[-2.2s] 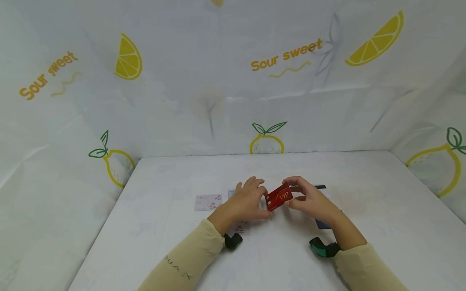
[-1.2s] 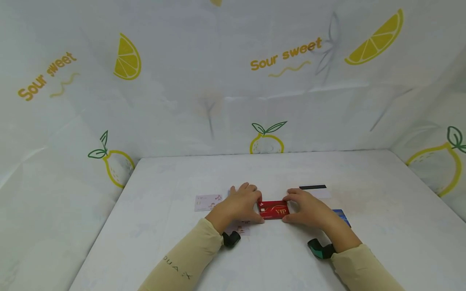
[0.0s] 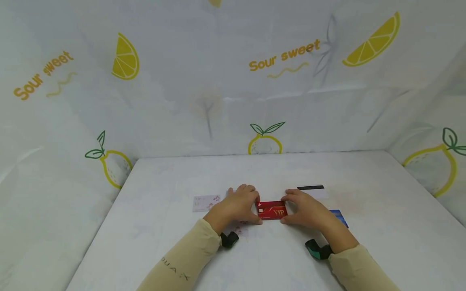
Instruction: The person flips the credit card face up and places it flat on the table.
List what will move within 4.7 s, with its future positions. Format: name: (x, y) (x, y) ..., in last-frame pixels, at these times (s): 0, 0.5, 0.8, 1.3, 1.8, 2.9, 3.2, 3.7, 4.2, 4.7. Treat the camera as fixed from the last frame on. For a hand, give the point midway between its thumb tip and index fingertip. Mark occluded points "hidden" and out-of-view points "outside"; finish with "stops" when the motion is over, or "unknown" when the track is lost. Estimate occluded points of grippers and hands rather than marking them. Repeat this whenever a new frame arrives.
blue VIP card: (336, 217) (336, 217) (336, 217) (336, 217) (336, 217) (328, 226) (321, 229) (321, 222) (324, 222) (327, 222)
left hand: (265, 215) (265, 215) (265, 215) (265, 215) (265, 216) (303, 219) (310, 224) stops
right hand: (286, 213) (286, 212) (286, 213) (296, 213) (331, 223) (344, 225) (338, 228) (338, 229) (338, 226) (335, 223)

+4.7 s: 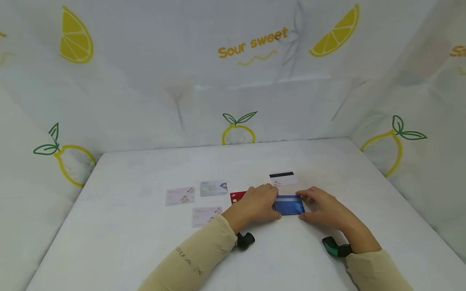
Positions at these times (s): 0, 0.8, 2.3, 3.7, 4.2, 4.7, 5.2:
blue VIP card: (289, 205) (297, 205) (295, 197) (291, 206) stops
right hand: (304, 206) (296, 205) (306, 195) (304, 207) stops

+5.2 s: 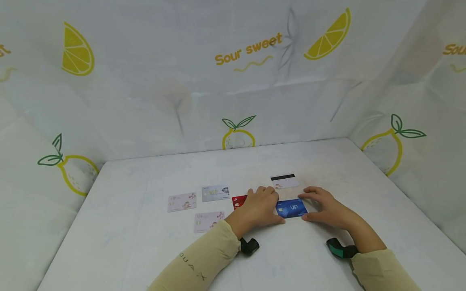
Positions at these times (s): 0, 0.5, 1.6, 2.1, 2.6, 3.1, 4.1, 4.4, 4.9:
pale pink card with black stripe: (284, 181) (284, 181) (284, 181) (283, 182) (277, 183) (268, 184) (264, 179) (265, 178) (268, 176)

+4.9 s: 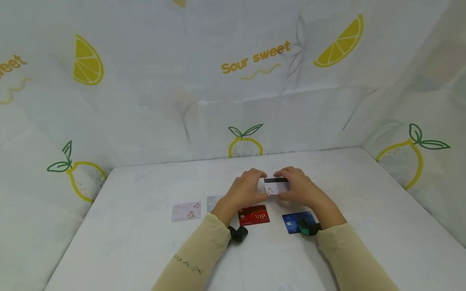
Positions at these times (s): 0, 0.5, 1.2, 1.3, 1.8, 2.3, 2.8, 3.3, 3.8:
pale pink card with black stripe: (275, 186) (275, 184) (274, 180) (274, 179) (273, 178) (269, 182) (267, 189) stops
left hand: (273, 187) (275, 185) (274, 186) (275, 187) (271, 187) (265, 188) (263, 195) stops
right hand: (281, 186) (277, 185) (281, 177) (282, 177) (284, 175) (284, 182) (280, 189) (280, 191) unknown

